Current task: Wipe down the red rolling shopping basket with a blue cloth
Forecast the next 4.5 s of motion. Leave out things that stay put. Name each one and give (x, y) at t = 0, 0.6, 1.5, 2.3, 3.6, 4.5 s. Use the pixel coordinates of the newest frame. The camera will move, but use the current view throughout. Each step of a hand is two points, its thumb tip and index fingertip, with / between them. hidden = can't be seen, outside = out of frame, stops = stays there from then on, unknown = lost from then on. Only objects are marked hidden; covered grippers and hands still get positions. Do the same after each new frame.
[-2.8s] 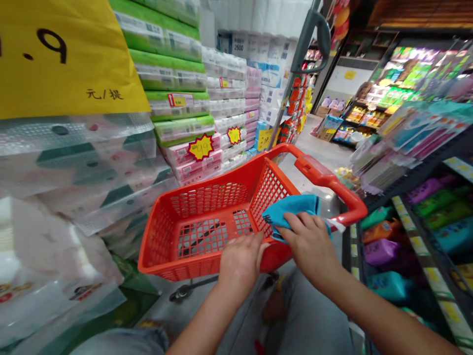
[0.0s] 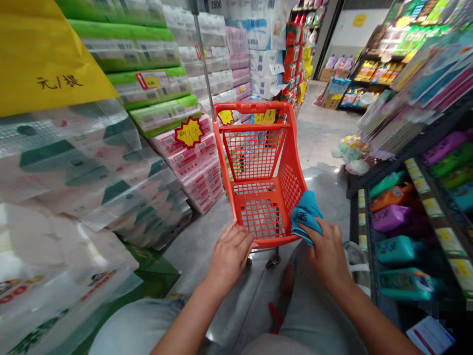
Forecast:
red rolling shopping basket: (259, 185) (265, 180) (253, 176) (225, 193) (211, 208) (215, 203)
blue cleaning cloth: (306, 217) (309, 235) (327, 211) (285, 206) (187, 265) (232, 239)
left hand: (256, 244)/(255, 239) (277, 244)/(286, 236) (264, 203)/(264, 195) (216, 223)/(226, 212) (128, 277)/(119, 271) (180, 266)/(164, 252)
right hand: (313, 243)/(295, 226) (312, 254)/(296, 235) (330, 231)/(317, 214) (288, 225)/(275, 206) (212, 282)/(181, 269) (228, 265)/(226, 236)

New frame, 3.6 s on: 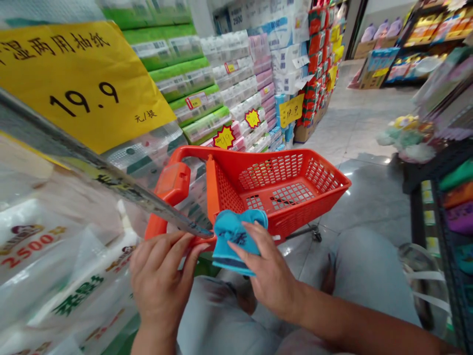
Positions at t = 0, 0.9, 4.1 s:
blue cleaning cloth: (238, 239) (270, 225) (265, 230)
left hand: (200, 243)/(195, 238) (234, 237)/(222, 227) (219, 241)/(213, 224)
right hand: (258, 255)/(234, 241) (267, 247)/(264, 222) (261, 246)/(262, 231)

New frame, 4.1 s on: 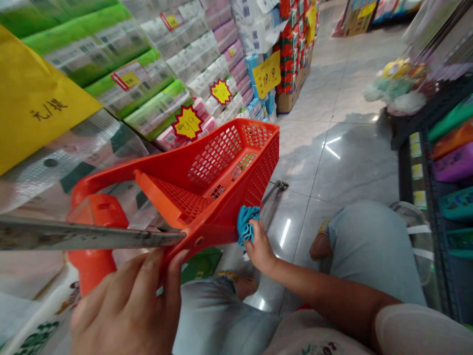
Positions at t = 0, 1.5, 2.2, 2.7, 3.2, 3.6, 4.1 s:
red rolling shopping basket: (211, 192) (162, 209) (200, 198) (215, 201) (230, 199) (243, 198) (252, 183)
blue cleaning cloth: (248, 224) (230, 313) (278, 197) (319, 191) (284, 274) (297, 297) (368, 261)
left hand: (178, 265)/(163, 248) (207, 315)/(204, 278) (206, 273)/(172, 242) (217, 290)/(188, 254) outside/(227, 268) (263, 311)/(240, 243) (287, 274)/(264, 217)
right hand: (246, 243)/(245, 226) (239, 349)/(193, 342) (292, 222)/(265, 200) (326, 217)/(295, 203) (297, 310)/(254, 301) (310, 336)/(269, 324) (379, 299)/(338, 288)

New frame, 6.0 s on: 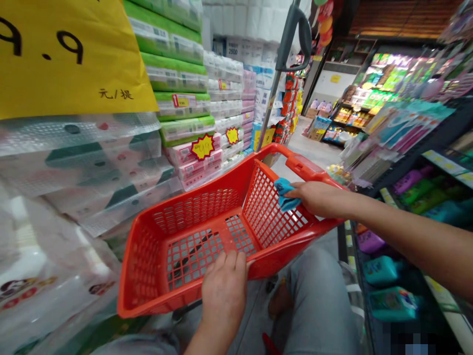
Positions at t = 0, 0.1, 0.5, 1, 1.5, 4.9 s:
red rolling shopping basket: (225, 235) (225, 234) (236, 225) (240, 216) (238, 221) (238, 235)
blue cleaning cloth: (287, 194) (314, 206) (303, 218) (292, 216) (301, 198) (166, 214)
left hand: (244, 259)/(242, 265) (243, 259)/(242, 266) (247, 258)/(255, 246) (217, 286)/(223, 275) (234, 289)/(233, 296) (225, 319)/(225, 323)
right hand: (304, 200)/(288, 203) (337, 209)/(311, 209) (310, 239)/(291, 227) (290, 246)/(273, 230) (305, 209)/(295, 202) (177, 223)/(172, 222)

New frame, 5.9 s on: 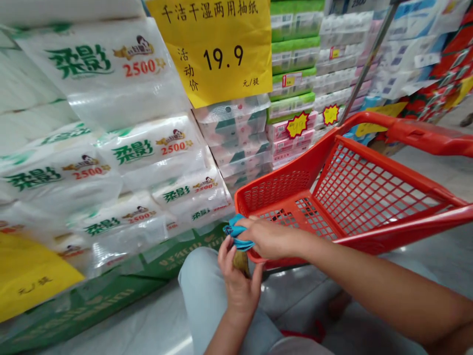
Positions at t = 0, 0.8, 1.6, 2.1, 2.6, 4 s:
red rolling shopping basket: (333, 202) (350, 203) hidden hidden (301, 180) (311, 174)
blue cleaning cloth: (238, 232) (309, 248) (449, 221) (381, 210) (316, 214) (329, 216)
left hand: (258, 258)/(233, 247) (273, 260)/(277, 253) unknown
right hand: (249, 248)/(238, 251) (316, 269)/(295, 249) (415, 236)/(428, 220) (360, 226)/(374, 208) (316, 221)/(323, 206) (330, 208)/(330, 208)

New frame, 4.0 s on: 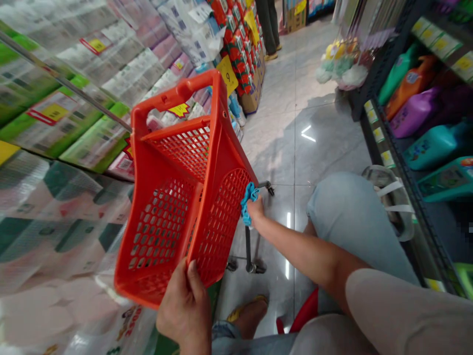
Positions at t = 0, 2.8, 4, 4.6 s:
red rolling shopping basket: (188, 197) (210, 178) (202, 205) (205, 193)
blue cleaning cloth: (249, 202) (293, 221) (271, 270) (283, 243)
left hand: (189, 264)/(181, 260) (236, 255)/(230, 242) (250, 302)/(244, 275) (258, 280)/(248, 260)
right hand: (242, 196)/(245, 193) (290, 208)/(290, 196) (277, 293)/(252, 285) (294, 260)/(279, 252)

